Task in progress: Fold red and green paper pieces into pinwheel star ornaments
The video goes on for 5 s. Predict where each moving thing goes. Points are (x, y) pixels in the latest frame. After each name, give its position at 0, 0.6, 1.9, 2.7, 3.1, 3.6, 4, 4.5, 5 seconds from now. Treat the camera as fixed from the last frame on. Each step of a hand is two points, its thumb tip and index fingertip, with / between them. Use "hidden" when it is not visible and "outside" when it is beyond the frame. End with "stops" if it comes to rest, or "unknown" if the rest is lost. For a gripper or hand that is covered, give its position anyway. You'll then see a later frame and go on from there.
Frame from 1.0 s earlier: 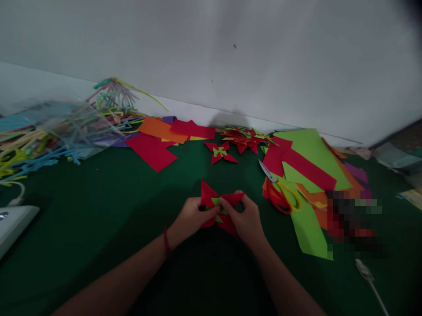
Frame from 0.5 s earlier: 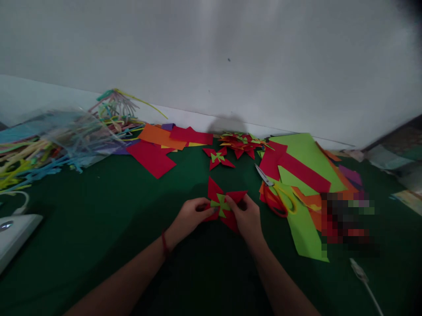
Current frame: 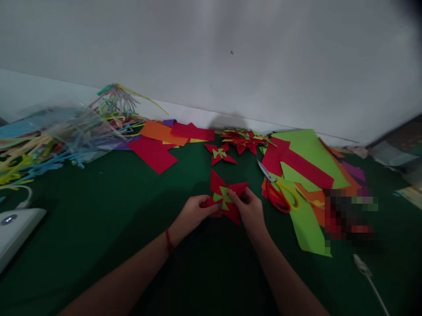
red and green paper pinwheel star: (224, 197) (224, 197) (227, 196) (222, 199) (223, 201) (223, 205) (227, 198) (229, 190) (228, 184)
left hand: (222, 204)/(222, 205) (224, 206)/(225, 208) (223, 206)/(224, 208) (218, 199)/(221, 200) (219, 201)/(221, 203) (221, 201)/(222, 203) (225, 175)/(228, 169) (227, 164)/(228, 165) (227, 163)/(228, 163)
right hand: (233, 191)/(232, 188) (234, 191)/(230, 189) (237, 188)/(232, 186) (235, 189)/(227, 195) (237, 188)/(233, 191) (236, 190)/(232, 189) (231, 183)/(230, 185) (233, 169)/(226, 171) (232, 170)/(226, 170)

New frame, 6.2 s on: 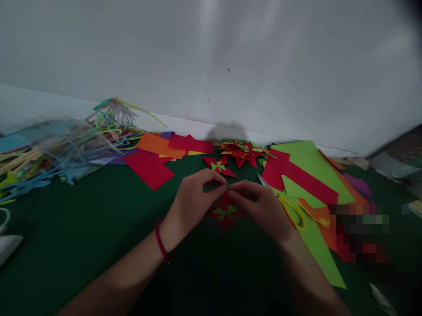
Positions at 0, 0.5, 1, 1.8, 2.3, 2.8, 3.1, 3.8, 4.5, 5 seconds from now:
red and green paper pinwheel star: (225, 212) (224, 214) (216, 220) (216, 214) (211, 213) (211, 211) (211, 204) (222, 221) (222, 217) (224, 209)
left hand: (227, 186)/(228, 186) (225, 187)/(228, 185) (227, 195)/(228, 194) (227, 189)/(229, 192) (226, 189)/(226, 192) (225, 189)/(227, 191) (227, 187)/(232, 188) (230, 193)/(228, 195) (230, 187)/(231, 185) (229, 186)/(229, 185)
right hand: (231, 193)/(225, 192) (236, 190)/(228, 192) (238, 197)/(232, 194) (239, 194)/(235, 193) (237, 192)/(230, 187) (236, 191)/(231, 188) (240, 187)/(235, 184) (238, 193)/(231, 192) (236, 193)/(230, 193) (238, 189)/(234, 185)

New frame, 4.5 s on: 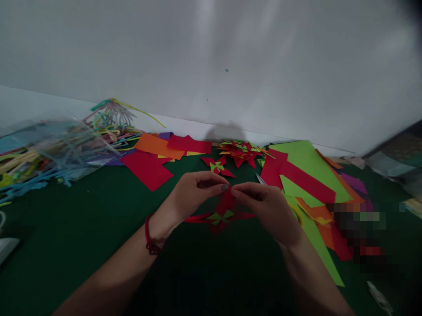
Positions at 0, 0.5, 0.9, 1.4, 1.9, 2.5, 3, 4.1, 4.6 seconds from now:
red and green paper pinwheel star: (221, 217) (223, 209) (213, 218) (217, 219) (217, 223) (222, 225) (218, 225) (221, 215) (219, 217)
left hand: (228, 187)/(229, 185) (227, 186)/(228, 185) (223, 192)/(224, 196) (225, 187)/(225, 197) (227, 193)/(226, 201) (230, 189)/(229, 201) (227, 190)/(225, 199) (227, 198)/(226, 204) (227, 199)/(227, 206)
right hand: (234, 193)/(228, 193) (237, 189)/(232, 185) (235, 191)/(229, 189) (236, 191)/(229, 189) (235, 196)/(228, 196) (238, 196)/(231, 197) stops

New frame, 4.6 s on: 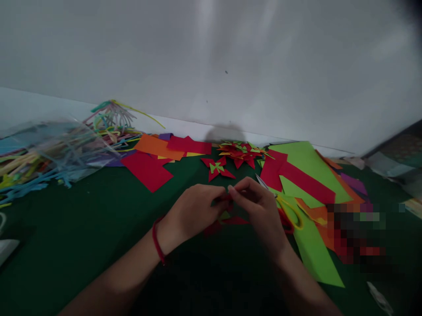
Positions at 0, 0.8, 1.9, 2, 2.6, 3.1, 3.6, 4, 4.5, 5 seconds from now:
red and green paper pinwheel star: (219, 218) (220, 185) (222, 222) (222, 222) (220, 216) (235, 182) (230, 216) (223, 225) (221, 229) (222, 230)
left hand: (227, 200)/(227, 207) (212, 167)/(209, 178) (228, 202)/(232, 208) (228, 202)/(232, 207) (218, 199)/(220, 202) (220, 175)/(209, 154) (225, 202)/(229, 204) (231, 199)/(230, 203) (233, 202)/(231, 206) (234, 193)/(225, 208)
right hand: (234, 188)/(232, 195) (234, 185)/(233, 183) (232, 188)/(231, 192) (232, 188)/(231, 191) (227, 192)/(226, 190) (255, 173)/(257, 174) (242, 186)/(237, 182) (243, 188)/(236, 185) (243, 190)/(237, 187) (243, 191)/(236, 188)

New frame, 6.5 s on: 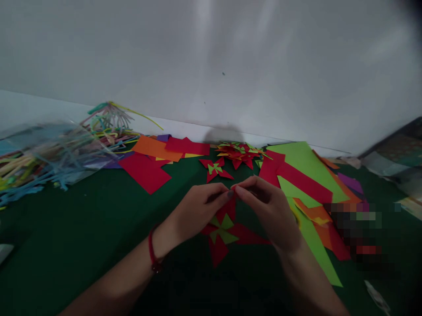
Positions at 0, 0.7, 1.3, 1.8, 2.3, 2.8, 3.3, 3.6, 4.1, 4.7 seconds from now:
red and green paper pinwheel star: (221, 229) (218, 223) (217, 223) (217, 222) (222, 227) (219, 216) (220, 223) (222, 226) stops
left hand: (232, 192)/(226, 208) (229, 191)/(231, 197) (229, 193)/(232, 194) (230, 190)/(232, 195) (236, 198)/(239, 200) (225, 184)/(225, 190) (227, 197)/(222, 197) (230, 191)/(227, 192) (227, 189)/(228, 189) (225, 185)/(223, 193)
right hand: (240, 188)/(237, 192) (238, 189)/(235, 191) (237, 190)/(234, 190) (240, 190)/(234, 188) (244, 188)/(243, 192) (227, 199)/(225, 198) (230, 202)/(223, 203) (231, 205)/(222, 205) (231, 206)/(225, 210) (229, 206)/(226, 211)

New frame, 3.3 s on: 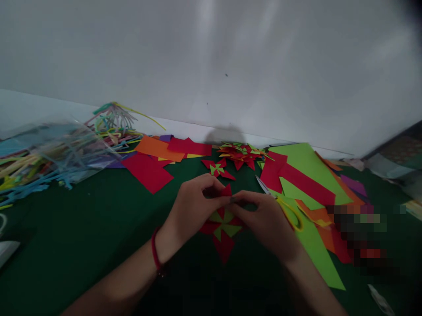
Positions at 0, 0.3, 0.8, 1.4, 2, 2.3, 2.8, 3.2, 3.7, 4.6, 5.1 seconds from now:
red and green paper pinwheel star: (223, 224) (225, 226) (228, 227) (228, 227) (235, 232) (242, 239) (244, 238) (244, 236) (234, 226) (227, 221) (234, 227)
left hand: (231, 198)/(225, 198) (233, 192)/(231, 193) (231, 190)/(232, 190) (229, 186)/(226, 194) (231, 197)/(231, 197) (225, 197)/(228, 201) (232, 198)/(232, 201) (234, 194)/(232, 198) (231, 195)/(229, 197) (225, 182)/(221, 194) (228, 192)/(233, 186)
right hand: (233, 203)/(226, 204) (234, 205)/(225, 206) (234, 207)/(228, 211) (233, 207)/(229, 212) (235, 212)/(232, 216) (238, 219)/(235, 224) (240, 218)/(237, 222) (238, 215)/(240, 221) (231, 209)/(230, 211) (225, 200)/(224, 204) (231, 203)/(231, 208)

